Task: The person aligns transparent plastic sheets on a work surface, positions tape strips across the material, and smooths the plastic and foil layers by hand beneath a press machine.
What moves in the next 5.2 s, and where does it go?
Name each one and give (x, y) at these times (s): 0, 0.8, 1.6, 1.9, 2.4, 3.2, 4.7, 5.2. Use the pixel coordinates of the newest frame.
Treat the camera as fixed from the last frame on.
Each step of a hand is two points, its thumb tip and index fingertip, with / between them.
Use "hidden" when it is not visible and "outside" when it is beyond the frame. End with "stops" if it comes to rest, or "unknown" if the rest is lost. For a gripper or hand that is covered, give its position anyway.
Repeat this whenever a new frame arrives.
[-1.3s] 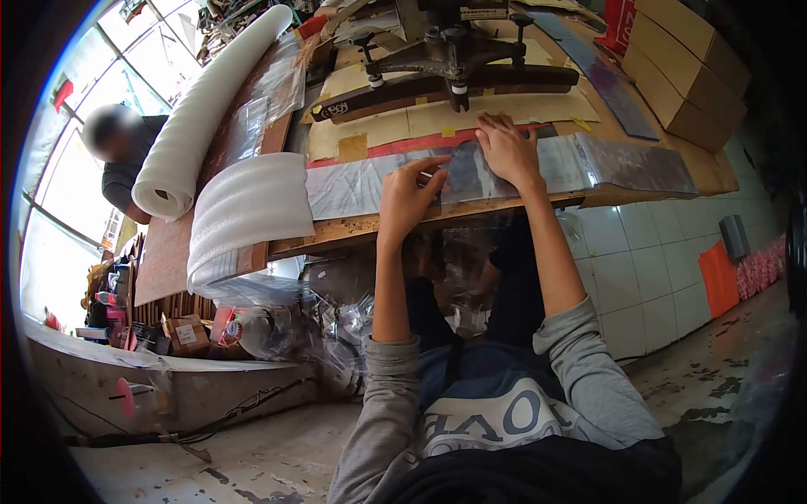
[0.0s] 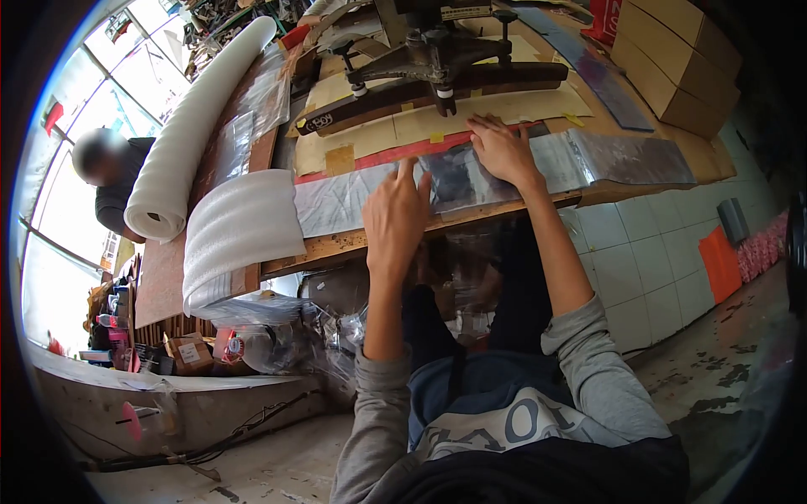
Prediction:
left hand: (430, 178)/(416, 163) (453, 161)/(439, 135) (452, 161)/(438, 135) (452, 161)/(438, 136) (448, 164)/(439, 144) (451, 165)/(443, 148) (458, 210)/(468, 202) (461, 212)/(469, 203)
right hand: (474, 137)/(470, 121) (477, 136)/(471, 120) (476, 136)/(472, 121) (476, 136)/(474, 128) (477, 151)/(479, 141) (475, 155)/(479, 144) (470, 128)/(461, 113) (472, 149)/(465, 137)

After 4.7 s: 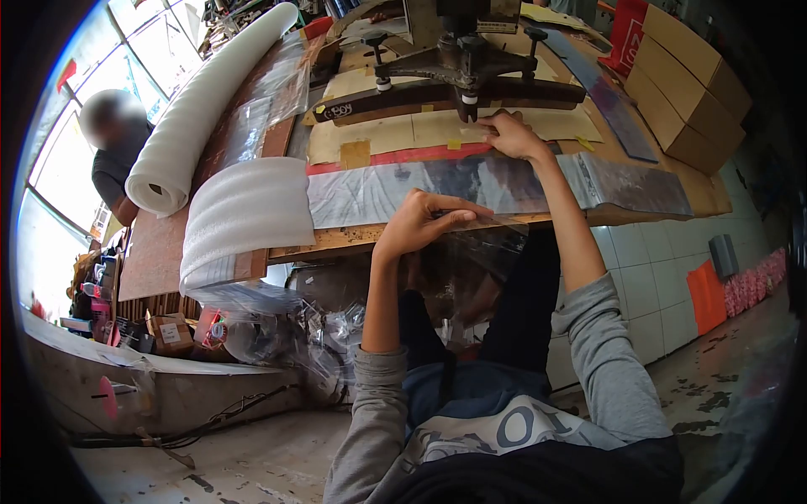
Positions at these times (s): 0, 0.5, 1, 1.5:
left hand: (475, 216)/(483, 210) (476, 218)/(484, 211) (481, 188)/(480, 175) (476, 189)/(475, 171)
right hand: (486, 140)/(478, 124) (488, 160)/(482, 148) (483, 137)/(476, 122) (485, 132)/(476, 119)

